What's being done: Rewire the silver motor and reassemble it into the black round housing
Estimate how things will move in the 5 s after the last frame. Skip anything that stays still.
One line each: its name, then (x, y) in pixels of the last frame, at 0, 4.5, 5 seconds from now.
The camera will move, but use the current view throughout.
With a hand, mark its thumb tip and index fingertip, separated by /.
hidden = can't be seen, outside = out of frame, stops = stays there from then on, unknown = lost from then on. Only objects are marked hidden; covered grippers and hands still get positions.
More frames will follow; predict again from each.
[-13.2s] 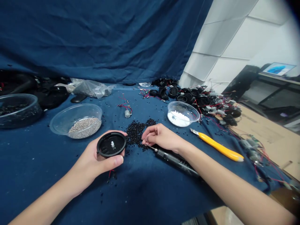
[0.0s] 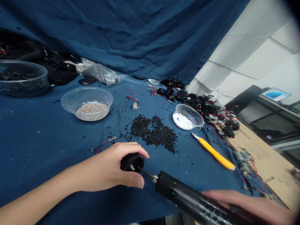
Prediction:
black round housing: (132, 164) (105, 160) (75, 147)
left hand: (150, 182)/(149, 162) (125, 135)/(121, 159) unknown

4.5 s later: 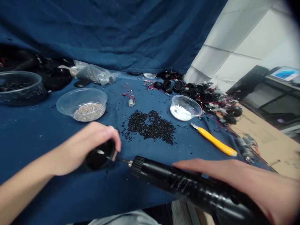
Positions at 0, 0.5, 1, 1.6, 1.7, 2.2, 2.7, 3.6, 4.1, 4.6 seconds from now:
black round housing: (100, 156) (68, 145) (21, 130) hidden hidden hidden hidden hidden hidden hidden
black electric screwdriver: hidden (165, 157) (165, 156) (159, 155) (161, 155) (188, 153) (190, 148) (197, 157) stops
silver motor with wires: (131, 103) (131, 103) (131, 103) (130, 101) (130, 101) (129, 100) (131, 96) (97, 141) (99, 144) (100, 144)
bunch of wired silver motors: (245, 142) (245, 142) (245, 142) (245, 142) (245, 142) (245, 142) (245, 142) (249, 144) (251, 145) (246, 141)

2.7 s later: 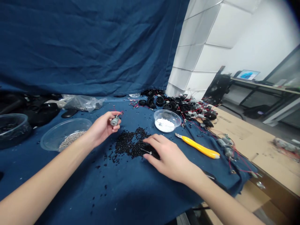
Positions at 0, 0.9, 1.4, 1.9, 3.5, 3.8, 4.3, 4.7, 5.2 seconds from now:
black electric screwdriver: (172, 161) (183, 168) stops
silver motor with wires: (115, 121) (80, 174) (82, 176) (84, 177) (84, 173) (85, 173) (83, 174) (82, 173) (79, 174)
bunch of wired silver motors: (225, 142) (228, 144) (230, 145) (225, 142) (226, 133) (243, 125) (253, 101) (238, 83) (213, 54)
silver motor with wires: (228, 152) (228, 152) (228, 152) (228, 152) (228, 152) (228, 152) (228, 152) (203, 147) (171, 141)
left hand: (117, 117)/(122, 116) (93, 159)/(95, 154) (96, 159)/(98, 156) (97, 159)/(99, 157) (97, 159)/(100, 159) (98, 161)/(101, 159) (97, 160)/(100, 160) stops

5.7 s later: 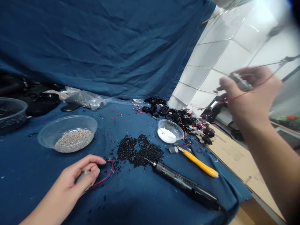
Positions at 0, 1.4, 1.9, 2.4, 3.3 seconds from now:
silver motor with wires: (83, 179) hidden hidden (93, 175) hidden
bunch of wired silver motors: (239, 83) (224, 117) (208, 129) (224, 126) (230, 126)
silver motor with wires: (173, 150) (173, 150) (173, 150) (173, 150) (186, 166)
right hand: (217, 83)/(227, 75) (213, 110)/(219, 106) (197, 123)/(200, 121) (218, 120)/(218, 119) (219, 119)/(219, 116)

